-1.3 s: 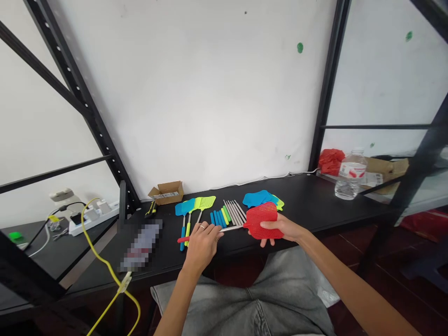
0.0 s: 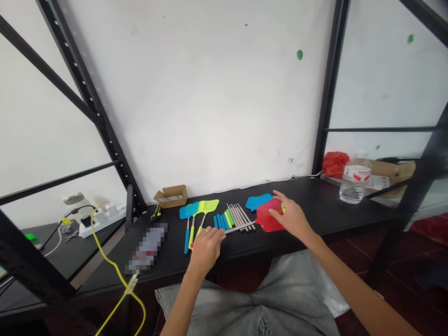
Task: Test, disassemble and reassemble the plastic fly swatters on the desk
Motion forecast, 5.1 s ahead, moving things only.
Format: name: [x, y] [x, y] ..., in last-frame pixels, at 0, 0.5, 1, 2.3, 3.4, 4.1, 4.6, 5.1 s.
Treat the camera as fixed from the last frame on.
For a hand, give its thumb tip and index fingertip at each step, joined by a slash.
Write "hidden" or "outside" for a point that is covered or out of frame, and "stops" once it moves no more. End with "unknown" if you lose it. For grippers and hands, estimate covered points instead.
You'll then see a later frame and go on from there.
red plastic fly swatter: [263, 218] [275, 225] [291, 215] [284, 219] [280, 215] [280, 216] [280, 216] [275, 213]
left hand: [223, 235]/[225, 233] [226, 239]/[230, 234] [211, 225]/[213, 221] [223, 232]/[223, 244] [226, 229]/[224, 242] [229, 231]/[225, 246] [228, 229]/[226, 242] [237, 238]/[236, 237]
right hand: [271, 208]/[273, 192] [242, 238]/[234, 230] [261, 219]/[257, 216] [253, 228]/[252, 228] [251, 225]/[249, 226] [250, 227]/[249, 229] stops

